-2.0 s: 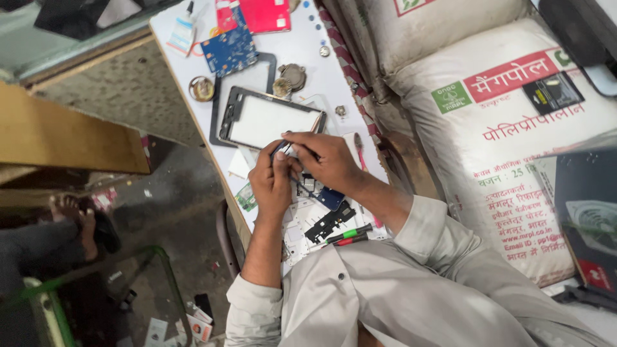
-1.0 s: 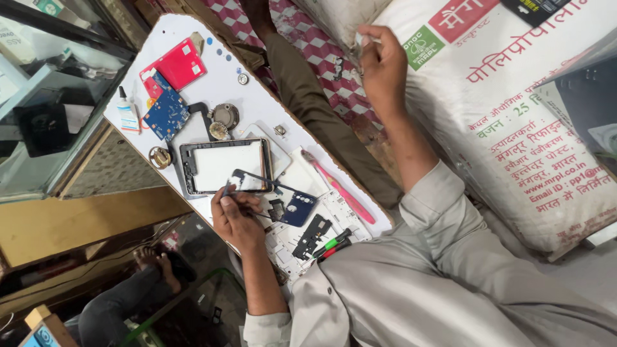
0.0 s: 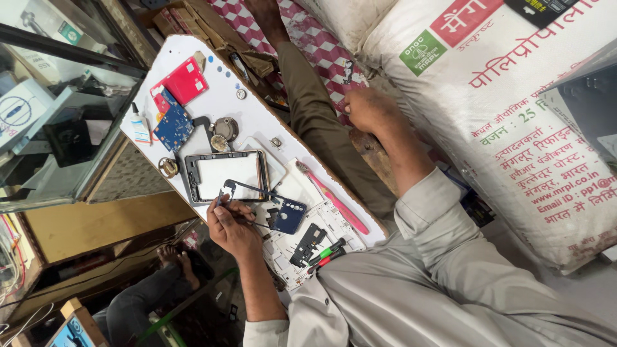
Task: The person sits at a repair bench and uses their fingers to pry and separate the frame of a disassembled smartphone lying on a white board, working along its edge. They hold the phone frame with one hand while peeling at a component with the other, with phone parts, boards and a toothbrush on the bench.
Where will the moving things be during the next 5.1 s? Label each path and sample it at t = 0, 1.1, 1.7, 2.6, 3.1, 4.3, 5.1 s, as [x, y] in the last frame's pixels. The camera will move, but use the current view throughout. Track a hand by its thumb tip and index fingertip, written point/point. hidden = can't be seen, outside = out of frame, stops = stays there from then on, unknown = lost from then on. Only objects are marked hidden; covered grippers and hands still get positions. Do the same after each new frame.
left hand: [217, 210]/[226, 198] [220, 207]/[231, 196] [218, 209]/[227, 198] [219, 208]/[228, 197] [221, 208]/[230, 198] [222, 189]/[233, 176] [223, 186]/[232, 175]
right hand: [346, 107]/[346, 104] [340, 120]/[339, 114] [340, 120]/[338, 115] [338, 121]/[337, 114] [337, 118]/[338, 111] [321, 112]/[317, 111] [327, 111]/[321, 111]

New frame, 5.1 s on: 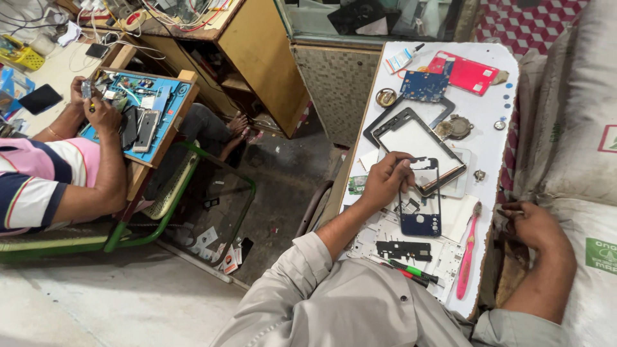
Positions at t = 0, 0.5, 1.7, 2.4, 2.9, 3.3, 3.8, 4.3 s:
left hand: [409, 159]/[415, 160] [411, 160]/[418, 161] [416, 155]/[422, 156] [417, 164]/[413, 159] [424, 258]/[433, 235] outside/[478, 333] outside outside
right hand: [510, 209]/[500, 203] [496, 202]/[498, 185] [479, 191]/[486, 193] [560, 163]/[555, 158] outside outside outside [580, 140]/[589, 145]

